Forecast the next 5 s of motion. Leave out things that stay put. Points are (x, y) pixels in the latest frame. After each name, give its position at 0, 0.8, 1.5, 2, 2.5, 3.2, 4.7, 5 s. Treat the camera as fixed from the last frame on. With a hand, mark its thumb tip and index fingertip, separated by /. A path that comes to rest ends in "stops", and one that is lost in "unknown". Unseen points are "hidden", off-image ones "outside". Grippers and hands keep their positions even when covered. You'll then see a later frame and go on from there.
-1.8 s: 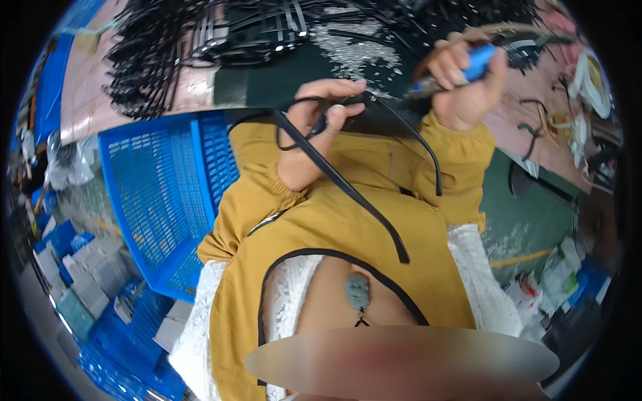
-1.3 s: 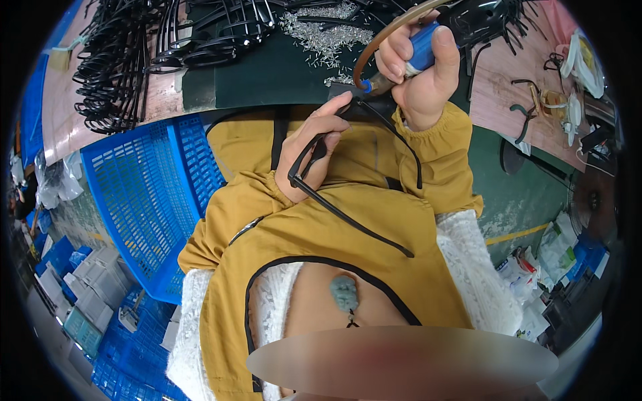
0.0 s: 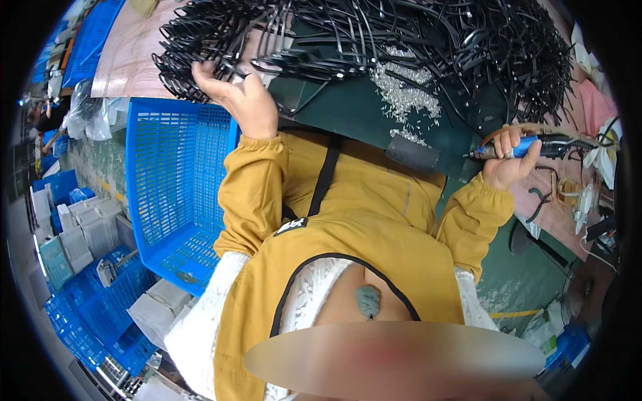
stack of black eyeglass frames: (311, 60) outside outside outside stops
row of stacked black eyeglass frames: (196, 50) (180, 46) (168, 44) (167, 36) stops
heap of black eyeglass parts: (471, 40) (471, 40) (471, 40) (471, 40) outside outside (475, 9) (481, 20)
left hand: (243, 72)/(197, 62) outside outside (140, 67)/(136, 62) outside outside (518, 3)/outside outside
right hand: (540, 144)/(527, 128) (537, 136)/(523, 118) outside (174, 11)/outside outside outside (532, 46)/(554, 43) (533, 44)/(548, 37)

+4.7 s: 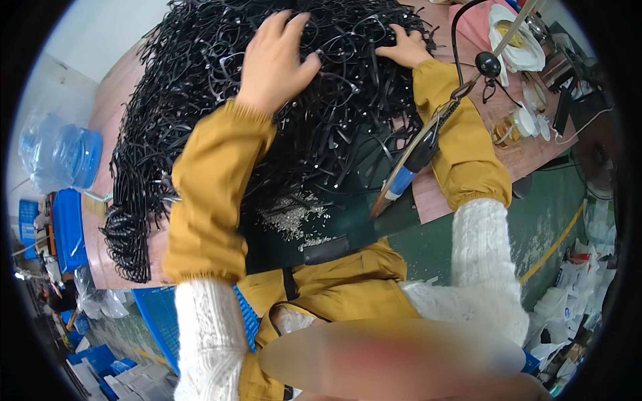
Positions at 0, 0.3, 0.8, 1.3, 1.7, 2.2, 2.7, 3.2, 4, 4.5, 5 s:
black eyeglass frame: hidden hidden hidden hidden hidden (226, 153) (317, 273) (293, 266) (316, 284) (265, 272) (319, 286)
black eyeglass temple arm: hidden hidden hidden hidden hidden hidden (433, 208) (381, 232) (335, 229) (320, 282) (327, 327)
heap of black eyeglass parts: (301, 85) (322, 76) (302, 68) (308, 89) (307, 102) (262, 220) (262, 220) (262, 220) hidden hidden hidden
left hand: (311, 52)/(305, 15) (319, 38)/(333, 9) (279, 30)/(284, 12) (290, 59)/(295, 29) (295, 122)/(298, 104) (172, 166)/(195, 184) (313, 244)/(328, 230) (271, 248)/(280, 245) (334, 282)/(307, 268) (245, 262)/(268, 249) (318, 268)/(343, 270)
right hand: (376, 51)/(393, 22) (376, 47)/(385, 22) (384, 51)/(384, 31) (375, 93)/(370, 66) (391, 107)/(379, 101) (428, 48)/(423, 30) (417, 203)/(455, 169) (359, 228)/(355, 222) (318, 237)/(317, 234) (242, 171)/(231, 170) (327, 238)/(327, 233)

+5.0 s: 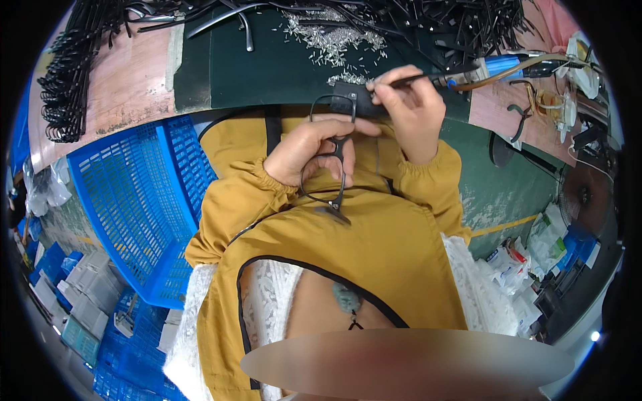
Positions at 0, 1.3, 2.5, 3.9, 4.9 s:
blue and black electric screwdriver: (500, 67) (500, 67) (462, 84) (455, 62) (469, 61)
black eyeglass frame: (336, 148) (341, 147) (351, 159) (344, 154) (343, 152)
black eyeglass temple arm: (334, 213) (348, 201) (260, 178) (377, 224) (371, 228)
black eyeglass temple arm: (406, 80) (370, 64) (308, 68) (407, 140) (403, 146)
left hand: (346, 119)/(373, 135) (349, 123)/(374, 125) (358, 119)/(369, 119) (352, 139)/(371, 119) (351, 137)/(365, 122)
right hand: (372, 84)/(376, 77) (353, 84)/(354, 76) (499, 95)/(456, 49) (500, 43)/(455, 19) (501, 35)/(467, 18)

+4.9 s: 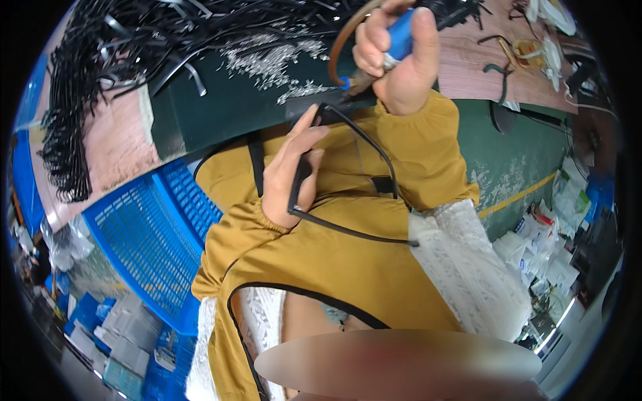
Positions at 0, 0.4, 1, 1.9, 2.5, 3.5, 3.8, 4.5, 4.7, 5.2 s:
blue and black electric screwdriver: (401, 35) (359, 35) (348, 35) (450, 29) stops
black eyeglass frame: (304, 165) (304, 169) (295, 165) (131, 140) stops
black eyeglass frame: hidden hidden hidden hidden (192, 29) (239, 94) (279, 147) (296, 158) (241, 135) (236, 130)
black eyeglass temple arm: (371, 142) (370, 144) (363, 147) (111, 103) stops
black eyeglass temple arm: hidden hidden hidden hidden (381, 89) (393, 88) (346, 67) (351, 77) (324, 94) (238, 114)
left hand: (316, 148)/(322, 131) (313, 148)/(318, 133) (312, 144)/(316, 126) outside (164, 20)/outside (257, 56)/(250, 52) (309, 149)/(268, 123) (329, 153)/(297, 130) (264, 131)/(227, 104) (215, 111)/(243, 89)
right hand: outside outside outside (429, 51)/(439, 48) (372, 89)/(368, 86) (357, 85)/(352, 81) (326, 78)/(324, 73) (320, 88)/(317, 80) (315, 87)/(304, 64) (299, 39)/(271, 23)

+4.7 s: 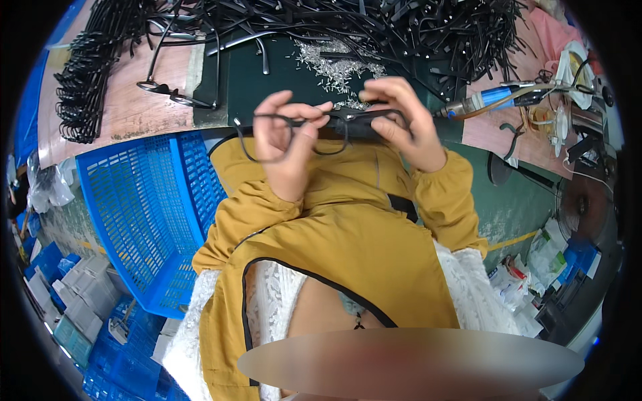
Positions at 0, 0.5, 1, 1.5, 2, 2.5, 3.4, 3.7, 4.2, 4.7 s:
blue and black electric screwdriver: (496, 97) (496, 97) (496, 97) (496, 97) (496, 97) (446, 65) (442, 112) (443, 89) (454, 65) (445, 89)
black eyeglass frame: (296, 125) (288, 119) (342, 164) (345, 163) (355, 149) (343, 171) (352, 177) (352, 179) (332, 129) (344, 177)
black eyeglass temple arm: (381, 113) (296, 105) (349, 168) (356, 162) (363, 142) (343, 173) (338, 187) (344, 185) (400, 145) (380, 243)
black eyeglass temple arm: hidden (368, 23) (399, 111) (383, 96) (358, 94) (285, 91) (306, 99) (311, 92) (357, 123) (403, 160)
left hand: (318, 128)/(292, 92) (278, 94)/(304, 84) (352, 139)/(372, 145) (352, 144)/(370, 145) (357, 110)/(361, 94) (345, 141)/(362, 140) (362, 146)/(368, 143) (359, 145)/(367, 147) (348, 130)/(346, 100) (350, 164)/(365, 142)
right hand: (373, 104)/(371, 82) (381, 60)/(361, 36) (380, 112)/(380, 106) (367, 108)/(366, 102) (517, 103)/(511, 88) (478, 43)/(453, 26) (475, 127)/(436, 91) (486, 89)/(443, 65) (490, 40)/(466, 26) (478, 72)/(436, 48)

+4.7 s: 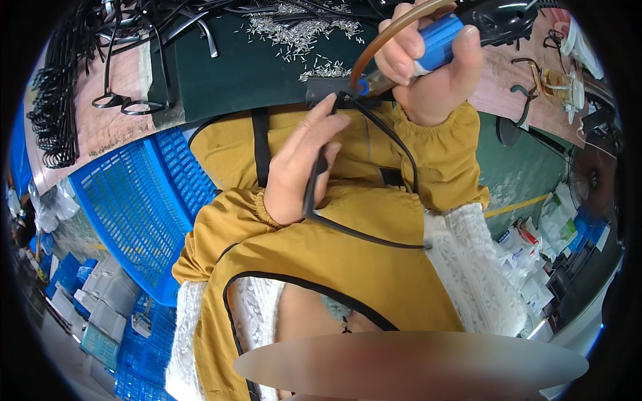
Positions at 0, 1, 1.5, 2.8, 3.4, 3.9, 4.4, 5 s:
blue and black electric screwdriver: (438, 42) (413, 28) (487, 40) (503, 35) stops
black eyeglass frame: (321, 162) (323, 166) (118, 219) hidden (122, 78) stops
black eyeglass frame: hidden hidden hidden hidden (197, 52) (283, 136) (299, 142) (235, 108)
black eyeglass temple arm: (369, 238) (374, 238) (98, 162) hidden hidden hidden hidden hidden
black eyeglass temple arm: (393, 135) (387, 138) (155, 185) hidden hidden hidden hidden hidden
black eyeglass temple arm: hidden hidden hidden hidden hidden (372, 61) (379, 59) (335, 135)
left hand: (330, 145)/(342, 118) (326, 146)/(344, 123) (127, 196)/(122, 191) unknown
right hand: (482, 21)/outside outside (523, 32)/(496, 12) (481, 43)/(484, 30) (558, 97)/(560, 93) (358, 73)/(361, 66) (343, 79)/(347, 77) unknown

